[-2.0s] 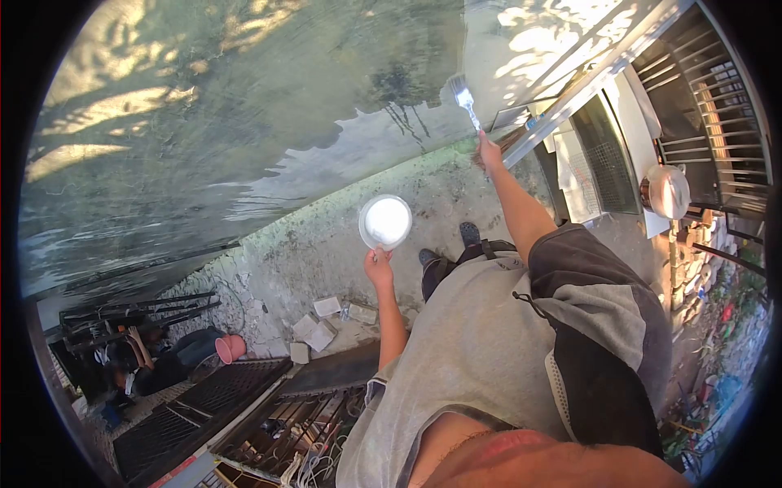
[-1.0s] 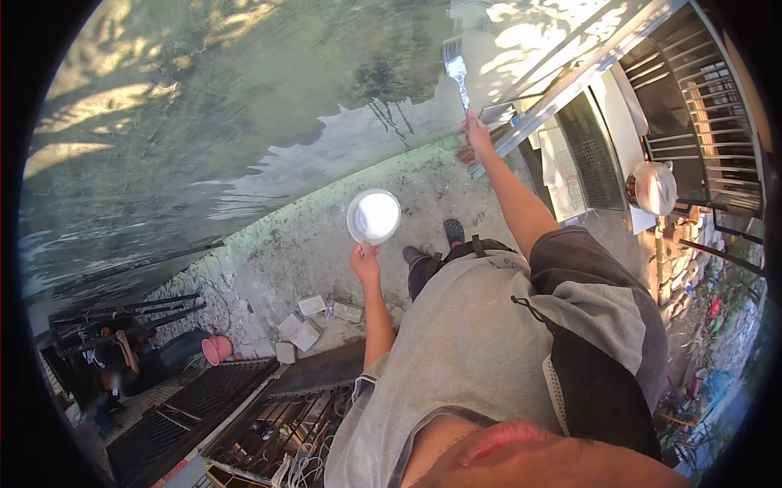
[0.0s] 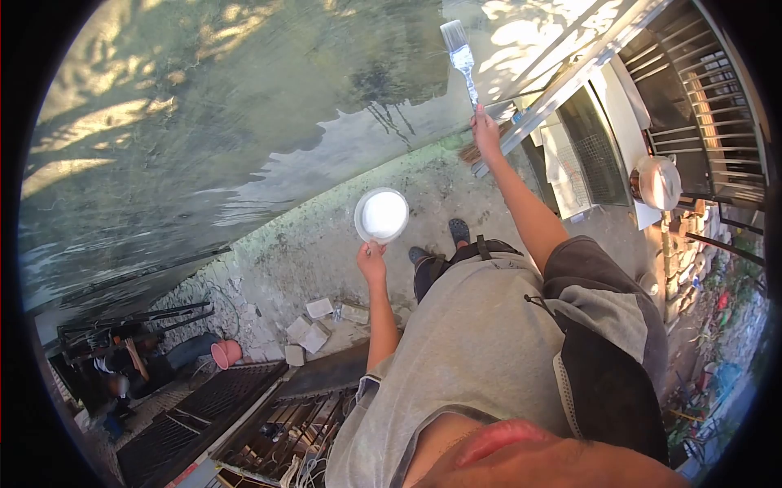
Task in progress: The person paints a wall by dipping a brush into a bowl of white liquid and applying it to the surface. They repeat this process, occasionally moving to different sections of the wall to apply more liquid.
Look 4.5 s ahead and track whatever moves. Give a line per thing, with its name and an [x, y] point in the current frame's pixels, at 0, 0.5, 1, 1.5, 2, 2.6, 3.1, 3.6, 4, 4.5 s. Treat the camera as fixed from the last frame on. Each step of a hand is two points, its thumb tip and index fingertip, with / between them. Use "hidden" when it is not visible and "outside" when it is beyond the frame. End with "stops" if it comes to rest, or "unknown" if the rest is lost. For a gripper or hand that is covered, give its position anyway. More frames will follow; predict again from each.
clear plastic bowl: [381, 216] [380, 221] [385, 210] [388, 217] [381, 222] [395, 203] [391, 209] [394, 204] [392, 210] [387, 216]
paintbrush: [466, 68] [467, 103] outside [470, 86] [470, 74] outside [482, 88] outside [493, 119] [471, 1]
left hand: [371, 241]/[377, 240] [373, 246]/[378, 245] [375, 235]/[381, 234] [378, 242]/[383, 240] [373, 248]/[379, 247] [384, 226]/[390, 227] [381, 233]/[387, 233] [384, 229]/[389, 230] [383, 235]/[388, 236] [380, 239]/[385, 240]
right hand: [479, 107]/[474, 126] [477, 119]/[475, 135] [560, 30]/[549, 60] [489, 116]/[488, 133] [484, 91]/[483, 107] [528, 20]/[518, 43] [494, 107]/[494, 122] [565, 11]/[543, 29] [502, 128]/[501, 141] [520, 58]/[511, 76]

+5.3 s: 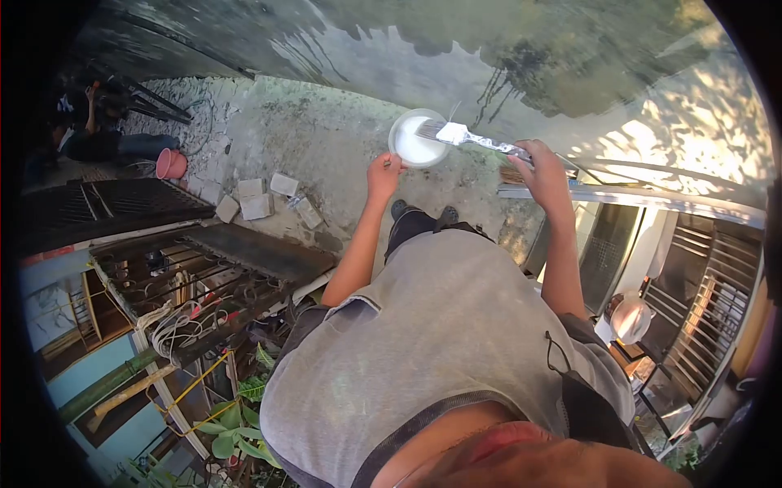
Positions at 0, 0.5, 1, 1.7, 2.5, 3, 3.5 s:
clear plastic bowl: [419, 138] [400, 142] [400, 131] [377, 129] [392, 125] [395, 129] [399, 132]
paintbrush: [469, 137] [451, 142] [458, 143] hidden hidden hidden hidden
left hand: [399, 156]/[404, 159] [380, 160]/[385, 165] [380, 147]/[386, 152] [356, 144]/[359, 149] [368, 140]/[371, 146] unknown
right hand: [514, 157]/[521, 147] [492, 152]/[497, 143] [487, 161]/[495, 151] unknown

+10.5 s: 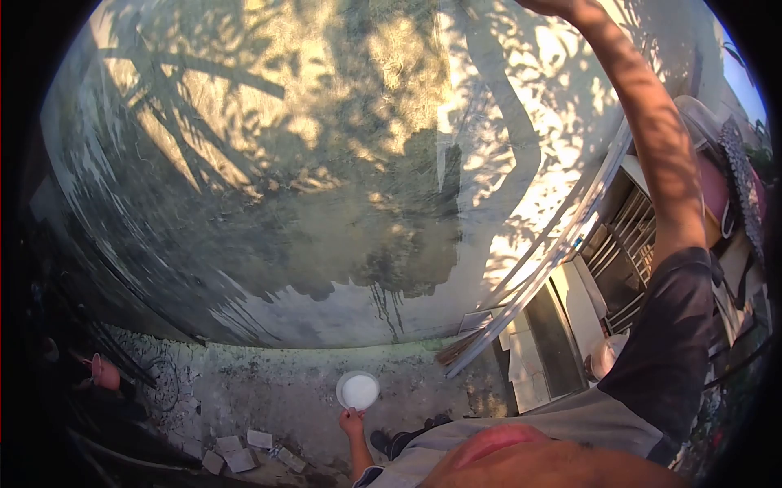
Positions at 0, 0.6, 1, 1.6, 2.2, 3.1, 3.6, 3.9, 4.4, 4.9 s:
clear plastic bowl: [358, 390] [351, 395] [361, 394] [377, 392] [387, 385] [387, 376] [406, 361] [405, 365] [396, 360] [391, 357]
paintbrush: hidden [471, 116] [461, 203] [448, 281] [455, 303] [467, 338] [447, 351] [446, 354] [442, 342] [434, 344]
right hand: outside [496, 108]/[492, 101] unknown

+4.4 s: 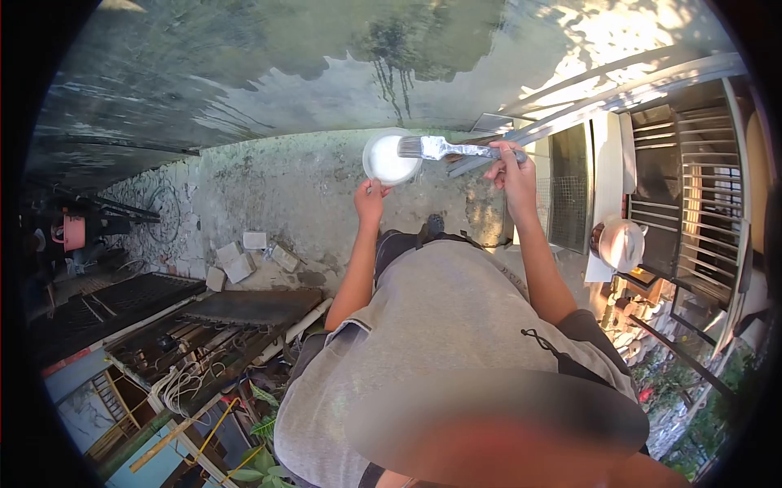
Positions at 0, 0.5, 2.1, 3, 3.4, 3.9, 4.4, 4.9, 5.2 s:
clear plastic bowl: [392, 156] [387, 150] [370, 160] [365, 170] [368, 167] [367, 169] [377, 166] [370, 175] [368, 184]
paintbrush: [452, 149] [442, 151] hidden outside [546, 19] [525, 138] [507, 97] outside [516, 62]
left hand: [376, 178]/[383, 182] [371, 173]/[378, 175] [358, 183]/[364, 182] [356, 194]/[362, 194] [356, 190]/[362, 192] [354, 191]/[360, 193] [361, 188]/[368, 193] [356, 199]/[361, 205] [354, 207]/[360, 215]
right hand: [504, 147]/[490, 147] [472, 180]/[463, 158] unknown

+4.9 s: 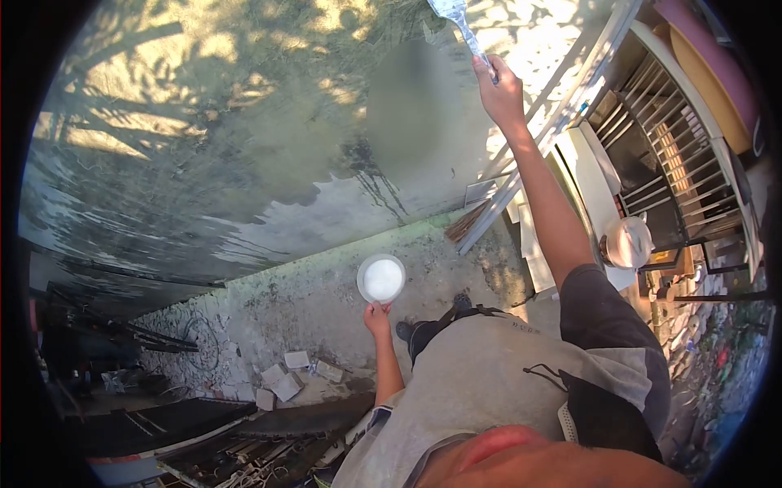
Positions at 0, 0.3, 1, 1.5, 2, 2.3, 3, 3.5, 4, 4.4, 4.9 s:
clear plastic bowl: [381, 278] [382, 286] [383, 270] [383, 274] [376, 273] [382, 268] [380, 271] [376, 260] [366, 250] [366, 242] [371, 270]
paintbrush: [461, 21] [465, 134] [477, 85] [461, 206] [464, 108] [483, 96] [457, 137] [483, 60] [463, 134] [496, 30] [476, 187]
left hand: [376, 301]/[381, 306] [376, 309]/[383, 314] [374, 294]/[380, 300] [376, 296]/[383, 302] [371, 296]/[378, 301] [375, 292]/[381, 295] [372, 294]/[380, 299] [368, 282]/[374, 288] [353, 267]/[358, 272] [353, 261]/[359, 265] [358, 289]/[364, 289]
right hand: [476, 65]/[481, 75] [470, 157]/[470, 167] [477, 77]/[464, 78] [465, 211]/[463, 220] [477, 133]/[469, 144] [487, 104]/[476, 114] [469, 156]/[466, 168] [497, 95]/[484, 100] [472, 155]/[469, 158] [506, 55]/[490, 50] [482, 188]/[481, 192]

